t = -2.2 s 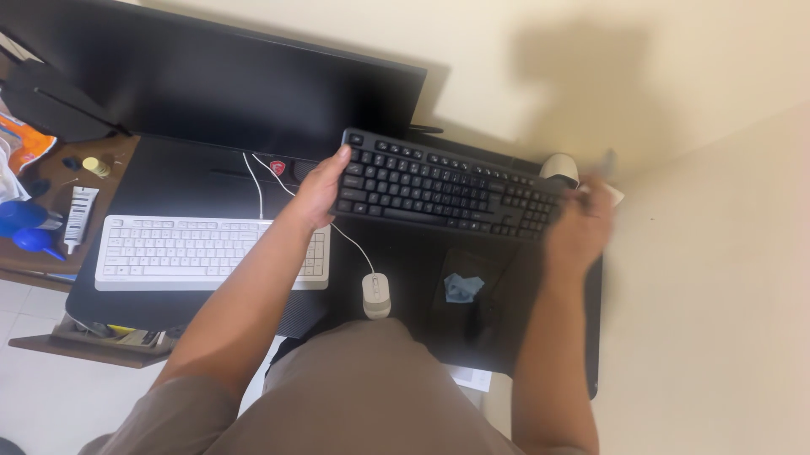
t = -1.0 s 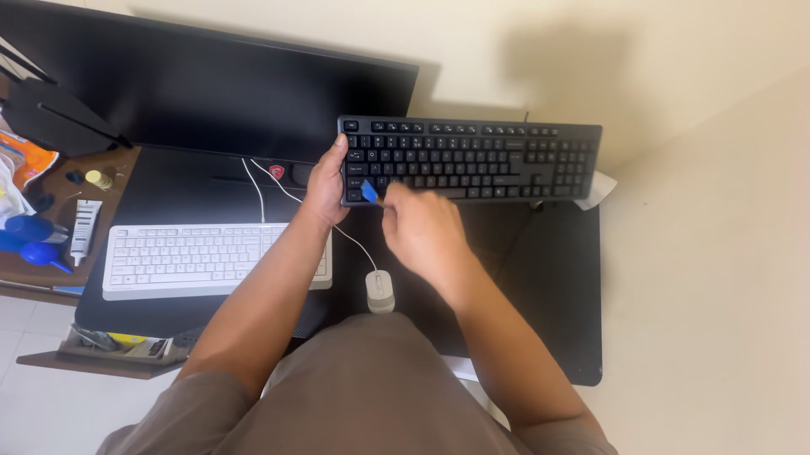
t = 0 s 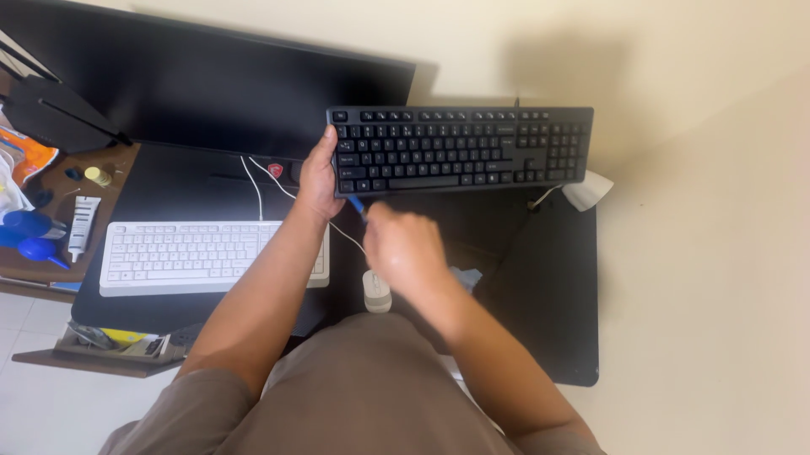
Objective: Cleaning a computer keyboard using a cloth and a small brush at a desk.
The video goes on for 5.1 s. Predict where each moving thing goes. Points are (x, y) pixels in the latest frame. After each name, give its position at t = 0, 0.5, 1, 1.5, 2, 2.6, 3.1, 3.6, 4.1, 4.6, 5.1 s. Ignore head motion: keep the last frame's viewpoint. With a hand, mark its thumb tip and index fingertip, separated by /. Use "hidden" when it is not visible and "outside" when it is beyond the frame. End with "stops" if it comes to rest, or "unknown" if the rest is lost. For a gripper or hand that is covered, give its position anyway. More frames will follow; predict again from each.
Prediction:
black keyboard: (461, 150) (463, 146) (459, 147) (463, 145) (463, 146) (461, 142) (454, 142) (446, 138) (442, 121) (454, 114) (450, 113)
small blue and yellow brush: (363, 212) (367, 195) (339, 173) (342, 176) (347, 177) (355, 174) (364, 171) (483, 167) (438, 173) (396, 165) (401, 184)
left hand: (329, 127)/(355, 127) (327, 125)/(353, 125) (329, 120)/(354, 120) (330, 120)/(357, 122) (328, 120)/(355, 122) (329, 121)/(350, 122) (328, 124)/(347, 118) (318, 117)/(336, 114) (298, 103)/(319, 102) (299, 90)/(322, 85) (298, 90)/(321, 87)
right hand: (373, 228)/(378, 228) (376, 208)/(379, 209) (367, 191)/(352, 176) (368, 185)/(358, 178) (378, 188)/(360, 175) (386, 187)/(363, 174) (400, 182)/(383, 173) (500, 177)/(494, 170) (460, 187)/(447, 178) (420, 181)/(405, 166) (417, 189)/(421, 190)

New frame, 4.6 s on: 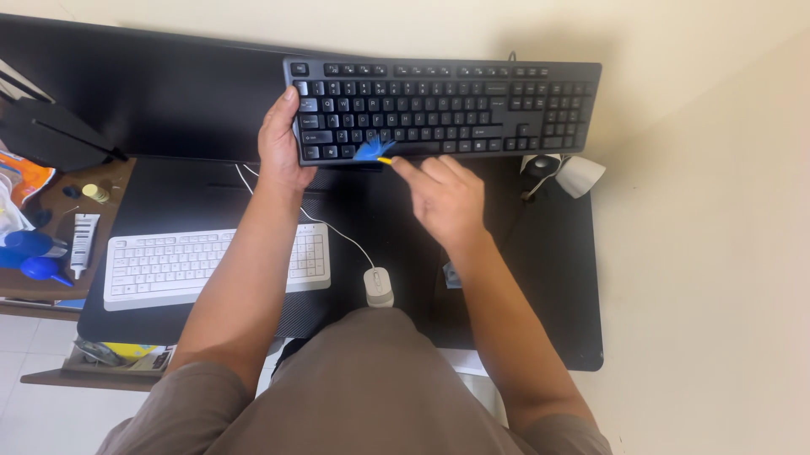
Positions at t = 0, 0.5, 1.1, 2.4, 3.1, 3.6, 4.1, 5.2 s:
black keyboard: (443, 110) (440, 110) (445, 110) (430, 105) (446, 108) (422, 109) stops
small blue and yellow brush: (386, 161) (392, 179) (387, 164) (402, 157) (355, 162) (470, 153) stops
right hand: (411, 175)/(395, 161) (408, 183)/(412, 184) (398, 174)/(404, 166) (418, 162)/(422, 164) (368, 171)/(375, 164) (483, 164)/(487, 167) stops

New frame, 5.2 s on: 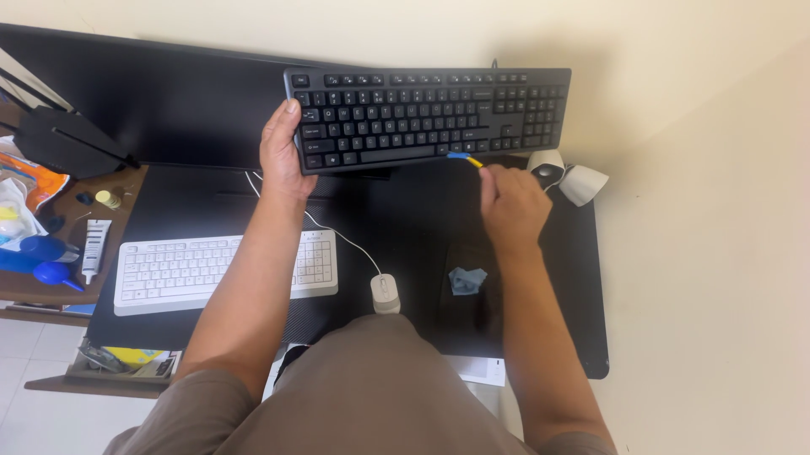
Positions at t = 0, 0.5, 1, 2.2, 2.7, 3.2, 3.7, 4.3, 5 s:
black keyboard: (429, 118) (419, 116) (407, 139) (381, 116) (367, 117) (366, 116) (359, 117) (350, 134) (356, 141)
small blue and yellow brush: (475, 162) (479, 161) (601, 159) (417, 162) (483, 155) (470, 167) (454, 178) (476, 172) (408, 180)
left hand: (293, 101)/(312, 98) (273, 100)/(292, 93) (255, 111)/(277, 102) (345, 156)/(364, 119) (328, 155)/(343, 116) (351, 171)/(355, 155) (345, 168)/(350, 147) (342, 179)/(349, 151) (339, 183)/(326, 183)
right hand: (483, 168)/(490, 171) (486, 171)/(496, 181) (597, 174)/(572, 162) (445, 174)/(433, 159) (493, 168)/(492, 160) (485, 173)/(485, 169) (468, 187)/(466, 182) (487, 180)/(487, 176) (429, 185)/(430, 178)

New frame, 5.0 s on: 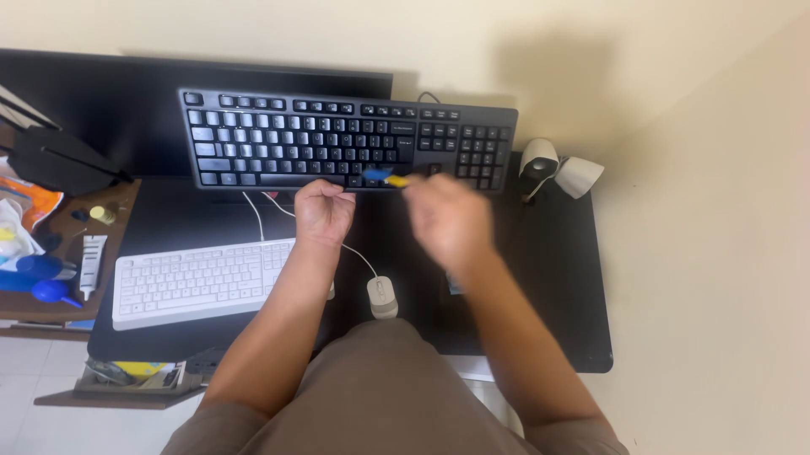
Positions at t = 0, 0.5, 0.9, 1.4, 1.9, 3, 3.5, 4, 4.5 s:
black keyboard: (348, 144) (340, 141) (338, 135) (335, 135) (325, 138) (330, 138) (319, 128) (320, 133) (314, 142)
small blue and yellow brush: (397, 181) (486, 155) (441, 180) (432, 191) (431, 194) (436, 188) (441, 187) (441, 185) (427, 202)
left hand: (334, 187)/(320, 187) (330, 186)/(334, 157) (331, 180)/(324, 170) (331, 178)/(328, 163) (324, 172)/(323, 148) (321, 169)/(319, 144) (319, 165)/(322, 140) (319, 167)/(316, 137) (315, 174)/(312, 147)
right hand: (419, 185)/(420, 178) (498, 168)/(499, 166) (448, 191)/(448, 195) (441, 204)/(446, 211) (441, 201)/(443, 206) (445, 192)/(443, 191) (450, 190)/(446, 183) (454, 194)/(447, 184) (446, 213)/(436, 196)

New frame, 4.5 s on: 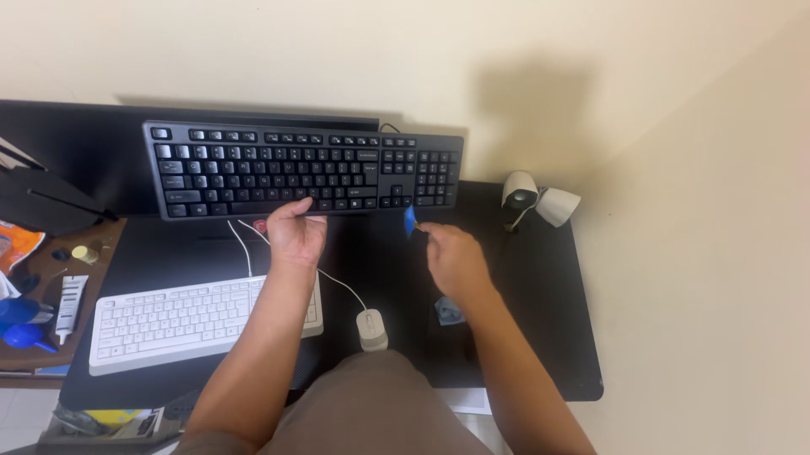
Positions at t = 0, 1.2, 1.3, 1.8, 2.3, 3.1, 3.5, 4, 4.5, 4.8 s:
small blue and yellow brush: (416, 225) (450, 208) (465, 169) (451, 210) (454, 211) (466, 193) (476, 156) (460, 159) (441, 184) (428, 183)
right hand: (436, 236)/(425, 219) (461, 222)/(454, 211) (476, 194)/(470, 179) (462, 230)/(455, 219) (466, 227)/(459, 214) (483, 205)/(474, 192) (489, 186)/(484, 168) (475, 188)/(469, 168) (457, 206)/(448, 191) (443, 202)/(434, 180)

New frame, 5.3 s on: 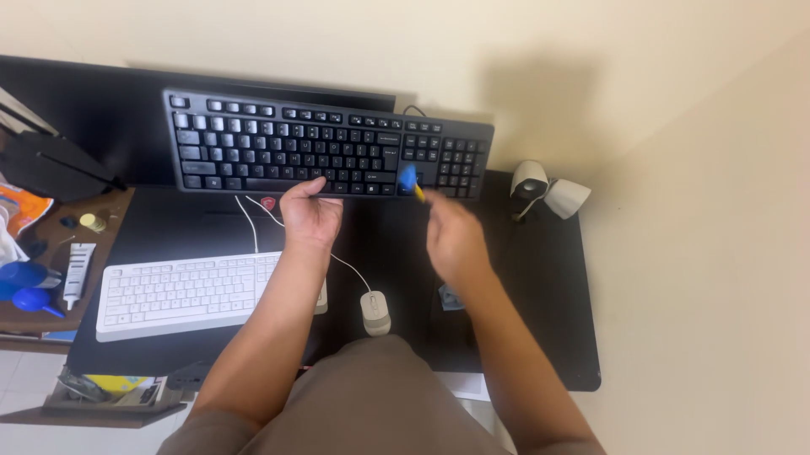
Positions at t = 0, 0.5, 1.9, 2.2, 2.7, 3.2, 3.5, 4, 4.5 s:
black keyboard: (328, 148) (341, 153) (347, 159) (337, 155) (340, 151) (341, 147) (349, 139) stops
small blue and yellow brush: (418, 191) (396, 216) (369, 205) (416, 199) (422, 168) (410, 190) (381, 199) (414, 193) (402, 199)
left hand: (318, 180)/(318, 155) (327, 181)/(327, 156) (319, 184)/(325, 165) (303, 177)/(313, 156) (290, 180)/(304, 146) (289, 180)/(297, 145) (292, 174)/(303, 137) (296, 180)/(305, 140) (300, 179)/(309, 141)
right hand: (438, 210)/(431, 192) (422, 230)/(408, 207) (402, 229)/(378, 205) (443, 223)/(426, 202) (435, 190)/(431, 172) (426, 210)/(420, 189) (433, 225)/(401, 193) (451, 217)/(432, 193) (436, 225)/(417, 199)

